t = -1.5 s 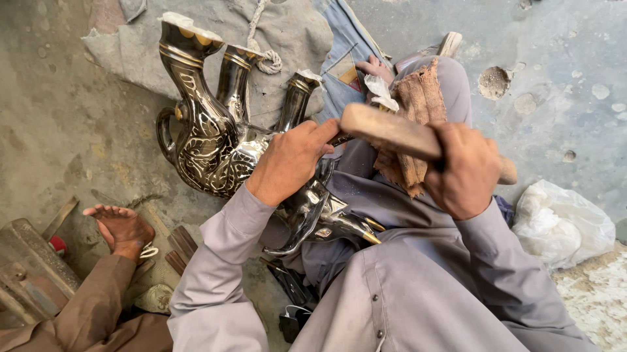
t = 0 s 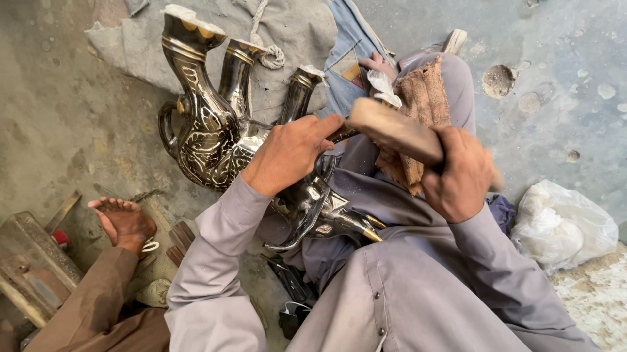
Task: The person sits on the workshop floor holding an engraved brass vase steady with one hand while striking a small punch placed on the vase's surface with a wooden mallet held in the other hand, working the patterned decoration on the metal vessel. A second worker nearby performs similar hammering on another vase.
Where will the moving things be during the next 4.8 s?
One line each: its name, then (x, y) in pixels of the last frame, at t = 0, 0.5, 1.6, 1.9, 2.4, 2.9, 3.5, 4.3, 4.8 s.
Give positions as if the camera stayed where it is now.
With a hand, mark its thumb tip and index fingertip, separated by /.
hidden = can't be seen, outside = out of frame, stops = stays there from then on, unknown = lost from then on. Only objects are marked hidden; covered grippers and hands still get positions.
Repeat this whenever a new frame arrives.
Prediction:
engraved brass elephant figurine: (245, 156) (245, 156) (245, 156) (245, 156) (245, 156) (245, 156) (245, 156) (245, 156) (237, 177)
flat wooden mallet stick: (421, 143) (465, 134) (449, 119) (455, 105) (440, 130) (455, 109) (442, 120) (434, 163) (370, 236)
small metal punch: hidden (336, 105) (351, 106) (355, 107) (351, 113) (347, 119) (348, 120) (184, 123) (131, 118)
left hand: (329, 143)/(339, 122) (339, 122)/(339, 92) (347, 127)/(351, 100) (347, 126)/(352, 97) (346, 128)/(350, 99) (343, 135)/(344, 109) (342, 133)/(346, 109) (207, 125)/(189, 119) (131, 101)/(143, 107)
right hand: (432, 162)/(430, 129) (459, 159)/(476, 132) (458, 135)/(456, 102) (439, 134)/(460, 104) (454, 151)/(446, 116) (431, 135)/(451, 108) (448, 139)/(454, 108) (412, 194)/(418, 183) (384, 273)/(367, 253)

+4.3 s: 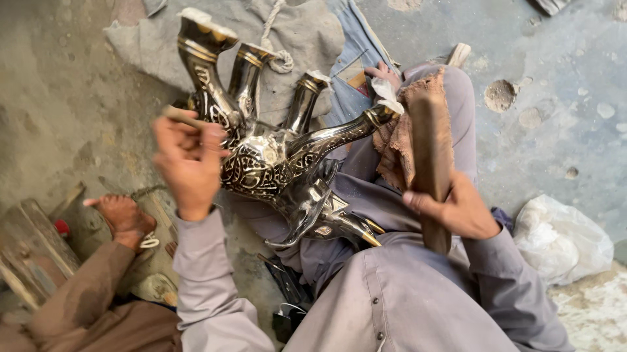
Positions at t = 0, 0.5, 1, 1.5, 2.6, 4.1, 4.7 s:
engraved brass elephant figurine: (263, 159) (232, 181) (279, 158) (230, 128) (277, 201) stops
flat wooden mallet stick: (431, 171) (365, 240) (398, 255) (469, 125) (394, 32) (248, 77) (246, 70)
small metal punch: (191, 120) (141, 113) hidden hidden (184, 257) hidden (245, 108)
left hand: (212, 124)/(195, 117) (142, 97)/(153, 103) unknown
right hand: (408, 201)/(414, 190) (377, 277)/(361, 257) (406, 286)/(385, 243) (521, 162)/(452, 127) (378, 69)/(391, 49) (289, 72)/(268, 48) (291, 66)/(274, 49)

